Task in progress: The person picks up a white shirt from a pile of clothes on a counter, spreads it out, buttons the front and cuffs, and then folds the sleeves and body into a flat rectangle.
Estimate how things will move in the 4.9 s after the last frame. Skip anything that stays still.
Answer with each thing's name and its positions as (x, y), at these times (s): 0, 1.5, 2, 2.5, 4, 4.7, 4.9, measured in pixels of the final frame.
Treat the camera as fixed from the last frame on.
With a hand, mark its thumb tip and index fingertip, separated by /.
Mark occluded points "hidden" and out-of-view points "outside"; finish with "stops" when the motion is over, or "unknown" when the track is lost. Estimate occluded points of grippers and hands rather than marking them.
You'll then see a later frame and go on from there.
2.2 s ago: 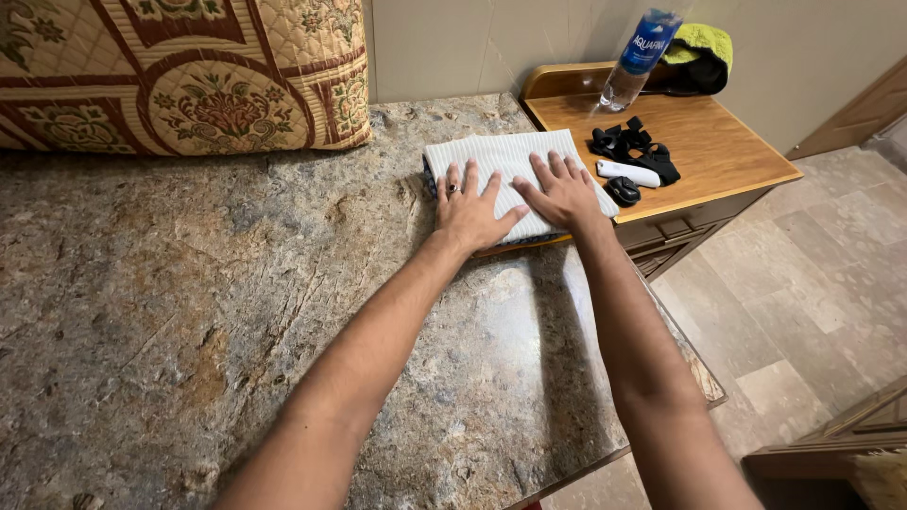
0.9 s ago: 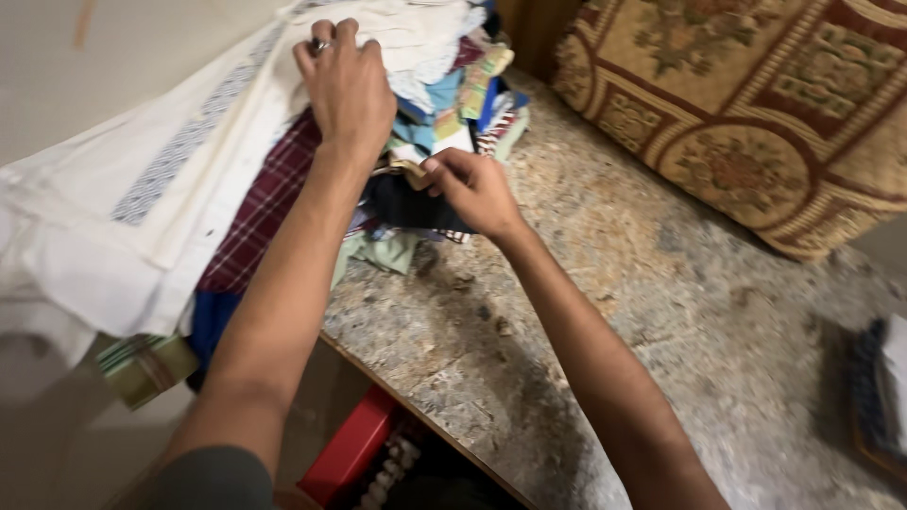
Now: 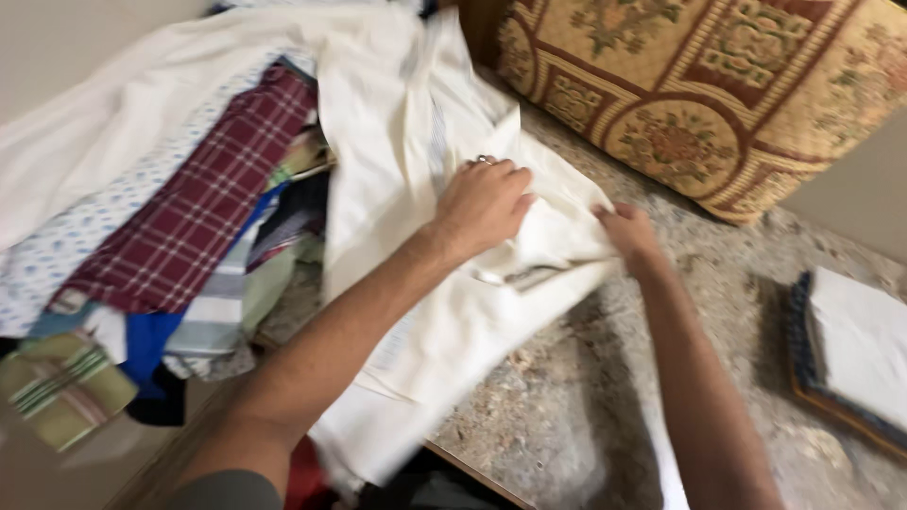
white long-sleeved shirt: (418, 234) (580, 329) (588, 331) (588, 329) (523, 183) (542, 189) (542, 191)
left hand: (531, 201)/(521, 192) (589, 203)/(593, 201) (621, 215)/(639, 205) (620, 176)/(623, 170) (397, 59)/(397, 48) (600, 246)/(610, 226) (648, 309)/(658, 293)
right hand: (595, 209)/(593, 216) (645, 220)/(651, 226) (639, 219)/(643, 209) (604, 225)/(616, 231) (758, 257)/(767, 266) (733, 343)/(747, 335) (729, 346)/(742, 338)

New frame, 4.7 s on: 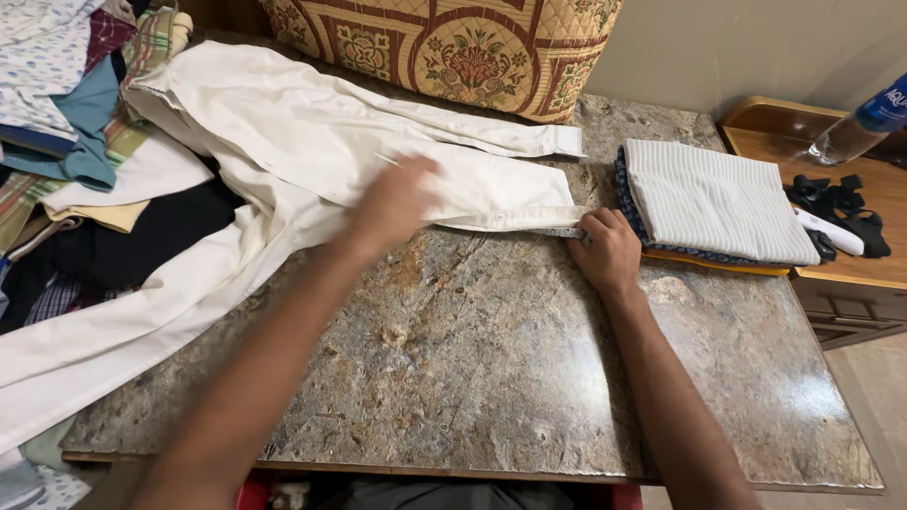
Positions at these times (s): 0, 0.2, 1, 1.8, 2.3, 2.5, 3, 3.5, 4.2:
white long-sleeved shirt: (347, 156) (351, 157) (346, 157) (349, 159) (357, 168) (362, 168) stops
left hand: (426, 195)/(428, 170) (494, 236)/(497, 219) (494, 219)/(502, 196) (506, 212)/(508, 195) (515, 222)/(514, 216) (517, 225)/(519, 221) (488, 220)/(488, 215) (469, 211)/(466, 212) (477, 201)/(480, 201)
right hand: (575, 236)/(582, 225) (573, 240)/(579, 230) (522, 227)/(516, 218) (514, 228)/(515, 222) (522, 225)/(528, 217) (524, 226)/(529, 206) (541, 215)/(548, 211) (568, 209)/(581, 195) (484, 228)/(486, 219)

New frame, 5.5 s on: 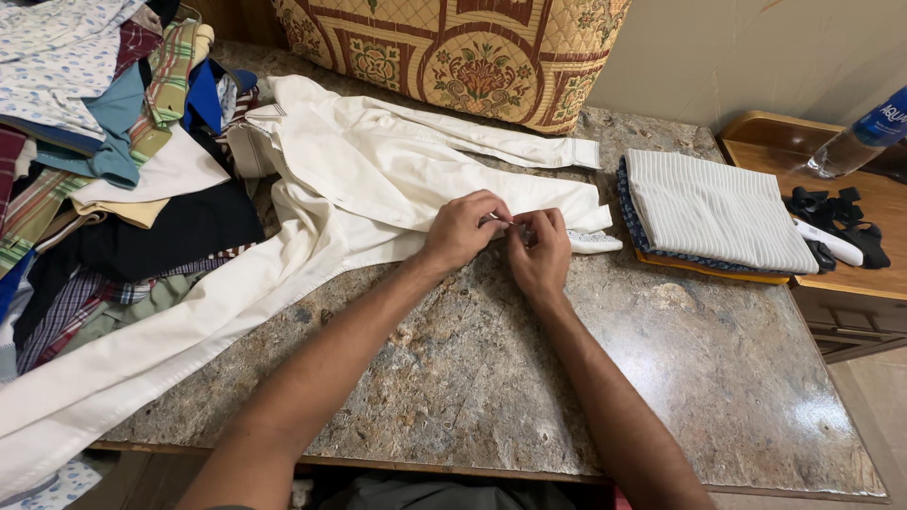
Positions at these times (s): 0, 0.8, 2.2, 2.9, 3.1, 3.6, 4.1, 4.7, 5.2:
white long-sleeved shirt: (385, 177) (398, 178) (399, 185) (402, 183) (403, 182) (410, 187) stops
left hand: (507, 226)/(509, 219) (446, 217)/(451, 213) (473, 219)/(477, 216) (479, 228)/(484, 221) (481, 231)/(487, 219) (445, 217)/(448, 209) (427, 211)/(430, 214) (437, 215)/(440, 210) (438, 223)/(442, 216)
right hand: (513, 226)/(518, 225) (530, 214)/(536, 210) (478, 229)/(485, 222) (488, 233)/(494, 225) (492, 230)/(491, 227) (502, 213)/(503, 207) (444, 231)/(444, 220) (443, 230)/(453, 216) (447, 232)/(449, 212)

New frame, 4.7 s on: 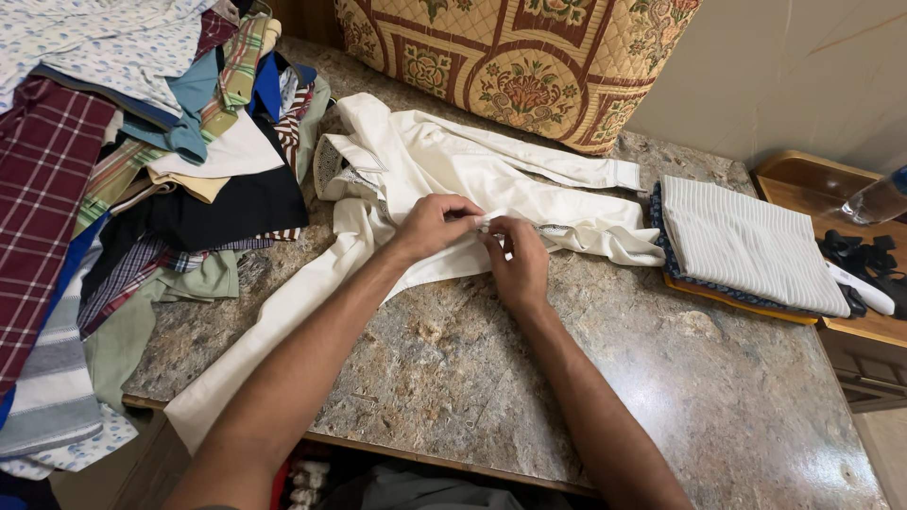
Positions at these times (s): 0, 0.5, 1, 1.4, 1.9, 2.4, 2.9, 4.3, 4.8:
left hand: (479, 222)/(482, 218) (481, 230)/(485, 224) (489, 240)/(490, 233) (487, 236)/(490, 227) (458, 238)/(459, 222) (444, 220)/(439, 217) (442, 217)/(440, 221) (458, 233)/(463, 221) (442, 233)/(446, 217)
right hand: (484, 237)/(496, 225) (488, 240)/(493, 221) (493, 239)/(498, 233) (494, 239)/(497, 237) (507, 230)/(508, 221) (511, 221)/(514, 210) (453, 230)/(457, 216) (469, 231)/(476, 228) (486, 227)/(488, 222)

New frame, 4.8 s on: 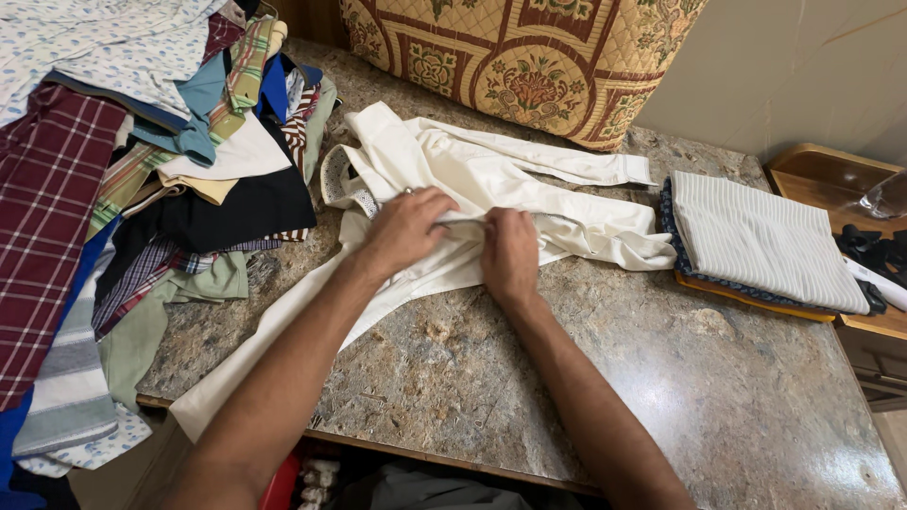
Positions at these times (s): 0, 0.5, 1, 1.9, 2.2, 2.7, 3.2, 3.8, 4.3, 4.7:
left hand: (446, 231)/(449, 215) (434, 214)/(434, 205) (424, 204)/(427, 210) (433, 208)/(432, 208) (439, 213)/(437, 214) (454, 219)/(447, 211) (421, 210)/(433, 188) (413, 190)/(413, 184) (430, 223)/(425, 217) (426, 220)/(425, 218)
right hand: (491, 224)/(492, 220) (464, 226)/(466, 216) (443, 224)/(441, 217) (439, 231)/(451, 215) (442, 231)/(454, 203) (457, 224)/(462, 216) (469, 215)/(468, 208) (441, 230)/(436, 213) (454, 223)/(452, 216) (448, 231)/(447, 216)

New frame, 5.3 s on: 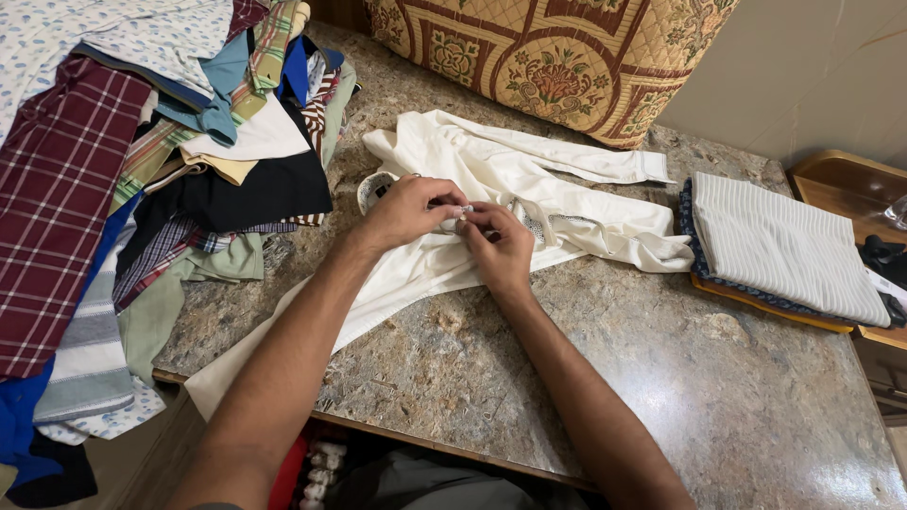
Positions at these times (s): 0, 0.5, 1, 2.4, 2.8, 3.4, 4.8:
left hand: (458, 213)/(463, 203) (465, 215)/(460, 207) (470, 211)/(466, 206) (467, 232)/(470, 218) (460, 218)/(459, 215) (482, 205)/(456, 223) (460, 185)/(460, 176)
right hand: (465, 224)/(466, 216) (468, 220)/(479, 215) (475, 216)/(477, 204) (496, 225)/(455, 197) (481, 212)/(476, 199) (481, 193)/(481, 164) (472, 195)/(480, 195)

